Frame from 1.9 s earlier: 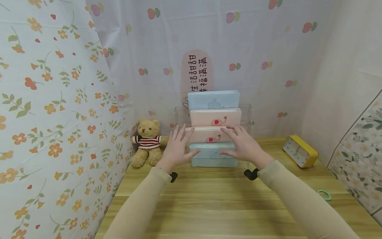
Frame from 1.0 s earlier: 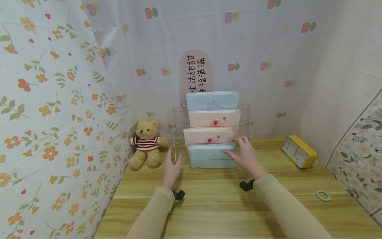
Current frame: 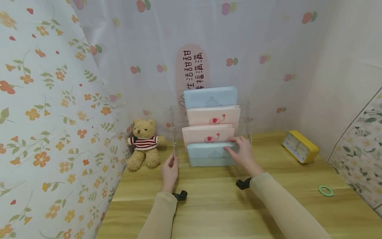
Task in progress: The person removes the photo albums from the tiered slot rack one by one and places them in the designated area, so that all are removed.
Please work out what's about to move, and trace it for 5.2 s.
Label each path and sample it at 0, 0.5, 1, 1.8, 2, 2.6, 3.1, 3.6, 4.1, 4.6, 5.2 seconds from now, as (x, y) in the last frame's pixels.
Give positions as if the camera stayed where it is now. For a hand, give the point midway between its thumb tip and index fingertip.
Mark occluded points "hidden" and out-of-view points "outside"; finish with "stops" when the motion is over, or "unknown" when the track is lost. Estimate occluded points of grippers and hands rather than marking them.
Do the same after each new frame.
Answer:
blue whale photo album: (211, 155) (211, 155) (211, 155) (211, 145) (210, 152) (211, 174) (215, 180) (218, 192) (220, 202) (220, 209) (221, 213)
right hand: (228, 145) (228, 145) (226, 146) (228, 135) (229, 139) (226, 157) (227, 165) (229, 175) (230, 184) (230, 191) (229, 196)

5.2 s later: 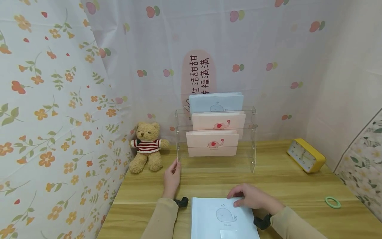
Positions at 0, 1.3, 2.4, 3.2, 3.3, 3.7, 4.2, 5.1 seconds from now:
pink elephant photo album: (213, 143) (213, 143) (211, 143) (211, 143) (211, 143) (210, 138) (210, 141) (219, 172)
right hand: (232, 203) (236, 153) (226, 133) (223, 134) (223, 134) (224, 130) (228, 129) (232, 158)

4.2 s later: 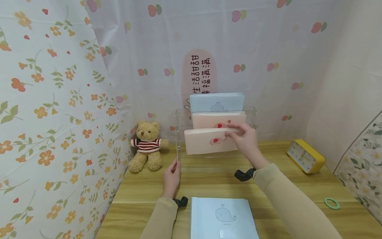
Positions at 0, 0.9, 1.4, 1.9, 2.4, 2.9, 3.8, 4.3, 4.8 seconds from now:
pink elephant photo album: (212, 141) (219, 172) (220, 178) (220, 181) (221, 185) (220, 188) stops
right hand: (228, 129) (232, 159) (232, 164) (231, 168) (232, 173) (230, 176) (231, 177) (235, 152) (248, 118)

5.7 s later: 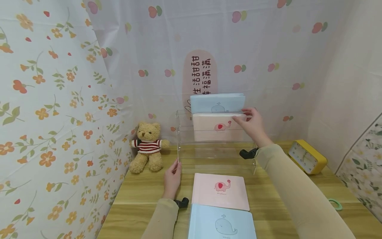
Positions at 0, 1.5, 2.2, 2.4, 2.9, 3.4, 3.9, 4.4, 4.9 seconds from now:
pink elephant photo album: (219, 127) (218, 124) (240, 119) (254, 124) (280, 144) (290, 146) (279, 152) (273, 154) (271, 154)
right hand: (240, 113) (232, 113) (264, 111) (281, 119) (312, 144) (320, 148) (301, 150) (292, 149) (287, 148)

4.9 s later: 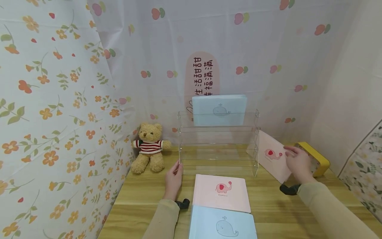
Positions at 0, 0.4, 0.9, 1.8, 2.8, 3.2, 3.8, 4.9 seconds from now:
pink elephant photo album: (272, 156) (269, 157) (267, 160) (265, 161) (265, 166) stops
blue whale photo album: (219, 110) (219, 110) (219, 110) (219, 110) (219, 110) (219, 110) (217, 111) (224, 95)
right hand: (289, 150) (289, 154) (289, 164) (283, 168) (245, 98) (234, 96) (234, 100) (250, 88)

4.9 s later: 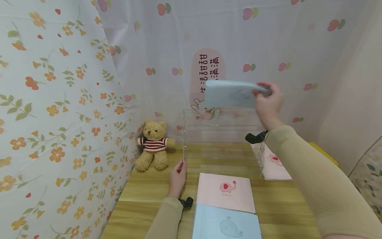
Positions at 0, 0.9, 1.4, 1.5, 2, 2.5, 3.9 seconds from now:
blue whale photo album: (235, 94) (259, 144) (280, 167) (285, 170) (295, 188) (296, 197) (291, 207)
right hand: (258, 86) (284, 138) (304, 163) (308, 166) (317, 179) (313, 183) (300, 196)

